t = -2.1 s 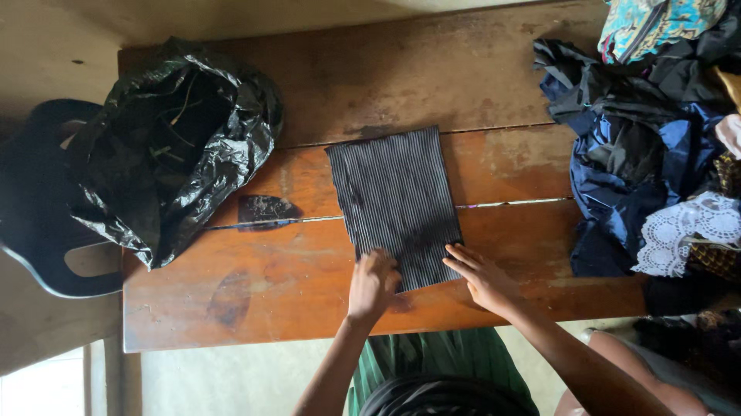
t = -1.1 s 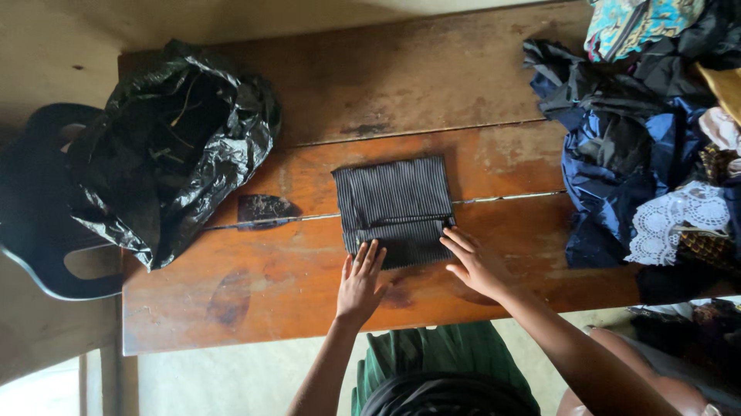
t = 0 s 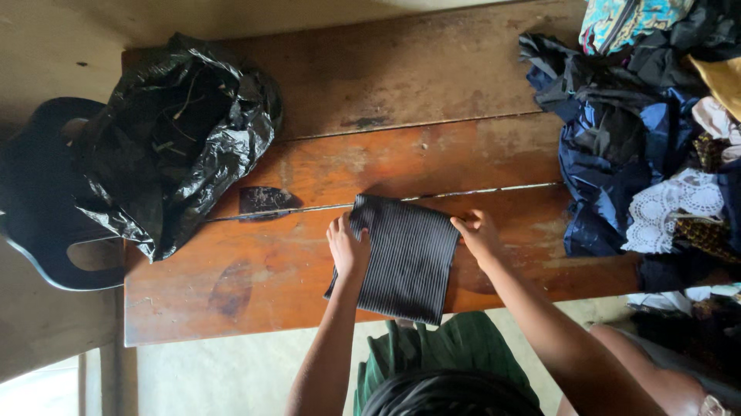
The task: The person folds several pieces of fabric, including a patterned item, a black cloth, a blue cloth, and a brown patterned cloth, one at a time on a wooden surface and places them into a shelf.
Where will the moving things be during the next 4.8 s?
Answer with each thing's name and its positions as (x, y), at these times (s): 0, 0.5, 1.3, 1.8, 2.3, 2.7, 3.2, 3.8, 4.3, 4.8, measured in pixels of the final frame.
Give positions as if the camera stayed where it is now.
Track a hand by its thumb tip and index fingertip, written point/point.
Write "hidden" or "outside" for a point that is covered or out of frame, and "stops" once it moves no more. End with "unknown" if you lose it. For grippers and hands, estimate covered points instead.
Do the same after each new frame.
black pinstriped cloth: (399, 258) (406, 258) (405, 255) (404, 142) (401, 240) (400, 241) (400, 242) (412, 203) (408, 216) (420, 234)
left hand: (366, 231)/(348, 213) (377, 229)/(359, 226) (372, 226)/(370, 227) (349, 198)/(354, 186) (371, 259)/(368, 257) (368, 256)/(361, 259) (359, 253)/(345, 242) (361, 190)/(409, 193) (383, 241)/(383, 242) (402, 248)/(403, 240)
right hand: (454, 219)/(469, 212) (442, 235)/(452, 237) (449, 215)/(449, 214) (466, 163)/(469, 160) (455, 237)/(457, 240) (452, 234)/(459, 235) (448, 233)/(464, 228) (436, 219)/(434, 202) (438, 263)/(444, 239) (457, 244)/(458, 246)

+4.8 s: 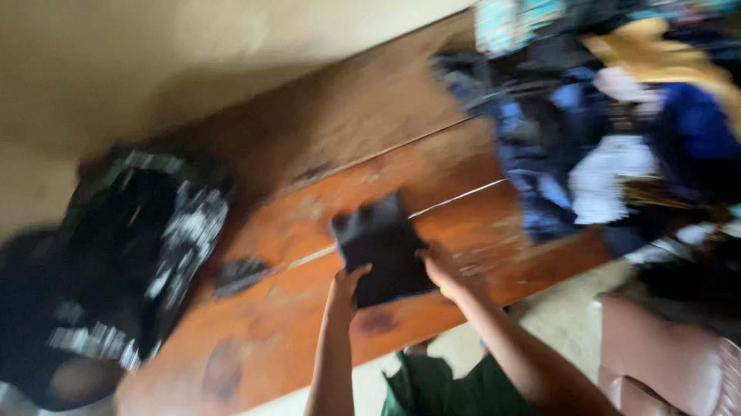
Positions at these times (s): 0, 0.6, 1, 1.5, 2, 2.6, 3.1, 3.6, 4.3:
black pinstriped cloth: (381, 251) (689, 324) outside outside outside outside outside hidden hidden
left hand: (367, 269)/(367, 261) (656, 299)/(666, 278) outside outside outside outside outside outside outside
right hand: (417, 251)/(420, 252) outside outside outside outside outside outside outside outside

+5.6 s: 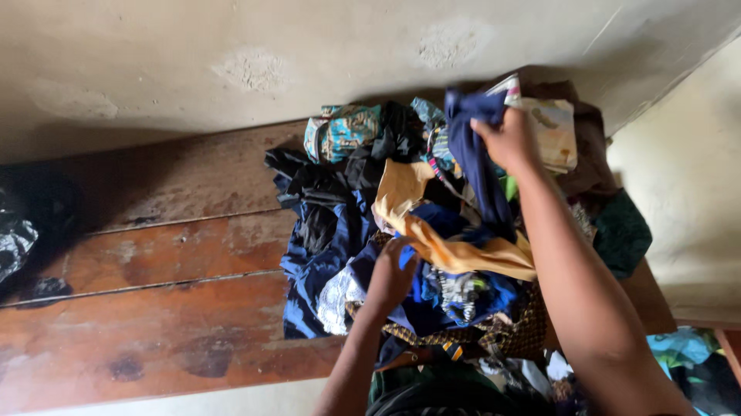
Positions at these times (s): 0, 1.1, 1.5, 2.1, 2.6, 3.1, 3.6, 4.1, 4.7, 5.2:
navy blue cloth: (477, 156) (404, 89) (335, 138) (271, 271) (236, 301) (220, 289) (198, 263) (180, 241) (132, 219) (114, 113)
left hand: (417, 256)/(415, 239) (345, 18)/outside (141, 89)/(183, 63) (216, 291)/(230, 289) (196, 307)/(223, 301) (129, 294)/(164, 279) (100, 262)/(120, 234) (77, 229)/(86, 224) outside/(19, 204) outside
right hand: (474, 123)/(487, 112) (508, 156)/(510, 157) (445, 165)/(438, 142) (321, 246)/(334, 246) (274, 286)/(269, 278) (290, 253)/(283, 256) (288, 215)/(275, 226) (262, 196)/(261, 197) (245, 159)/(243, 164) (262, 41)/(272, 38)

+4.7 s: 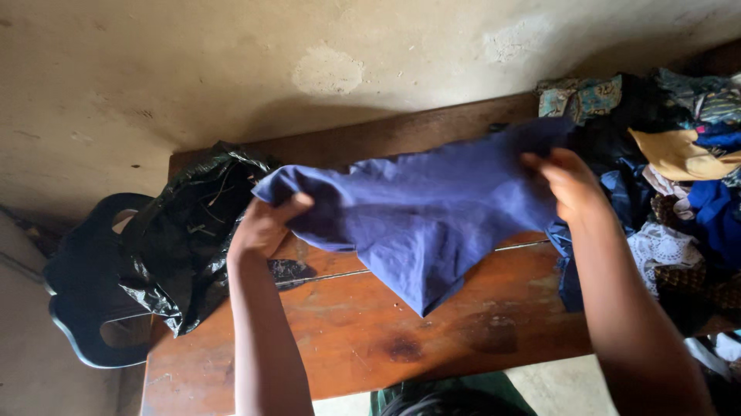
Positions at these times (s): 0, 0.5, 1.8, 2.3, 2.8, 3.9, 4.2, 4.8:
navy blue cloth: (423, 214) (395, 94) (422, 270) (412, 272) (420, 263) (350, 206) (357, 226) (388, 236)
left hand: (304, 205)/(306, 191) (236, 12)/(226, 5) (362, 326)/(338, 322) (317, 295)/(285, 285) (299, 290)/(298, 288) (219, 249)/(224, 246) (249, 266)/(245, 271) (408, 159)/(396, 135)
right hand: (540, 150)/(530, 156) (573, 6)/(574, 2) (555, 301)/(566, 297) (495, 254)/(501, 236) (548, 238)/(559, 236) (424, 117)/(429, 120) (425, 145)/(438, 135) (473, 247)/(498, 234)

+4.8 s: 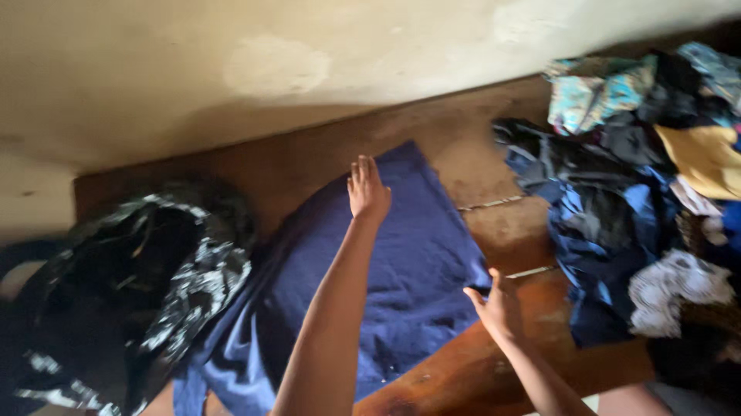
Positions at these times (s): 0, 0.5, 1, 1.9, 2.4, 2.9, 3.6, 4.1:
navy blue cloth: (370, 283) (442, 266) (672, 67) (455, 320) (456, 284) (424, 244) (428, 275) (458, 290)
left hand: (387, 187)/(370, 157) (401, 168)/(395, 160) outside outside (365, 296)/(363, 290) (342, 230)/(314, 213) (308, 272)/(277, 271) (380, 307)/(385, 303)
right hand: (470, 288)/(493, 269) (545, 223)/(556, 221) outside (605, 399)/(596, 371) (545, 231)/(556, 233) (471, 226)/(491, 201) (486, 286)/(488, 254) (495, 329)/(514, 305)

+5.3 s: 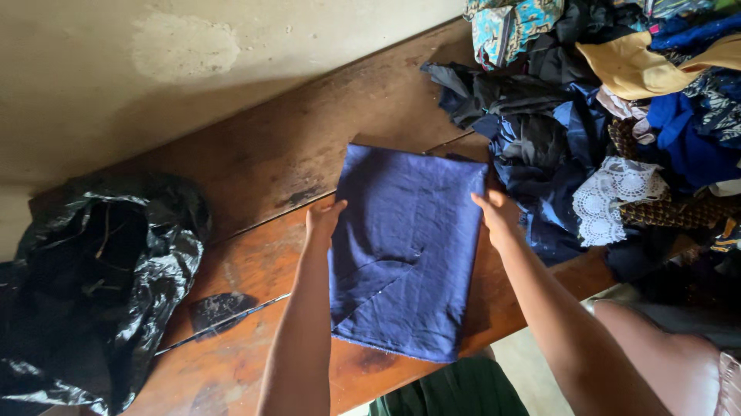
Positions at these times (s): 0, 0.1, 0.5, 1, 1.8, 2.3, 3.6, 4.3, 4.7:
navy blue cloth: (405, 248) (403, 252) (400, 235) (387, 265) (399, 268) (400, 252) (391, 242) (412, 266) (413, 265)
left hand: (346, 205)/(338, 213) (351, 202)/(348, 200) (342, 198)/(341, 189) (308, 249)/(317, 239) (342, 294)/(318, 285) (338, 224)/(370, 210) (351, 204)/(354, 192) (380, 331)/(383, 321) (376, 298)/(368, 292)
right hand: (473, 196)/(476, 195) (466, 188)/(470, 183) (477, 179)/(473, 166) (460, 305)/(445, 303) (455, 258)/(468, 253) (406, 316)/(380, 300) (423, 186)/(417, 189) (460, 323)/(453, 306) (457, 297)/(467, 299)

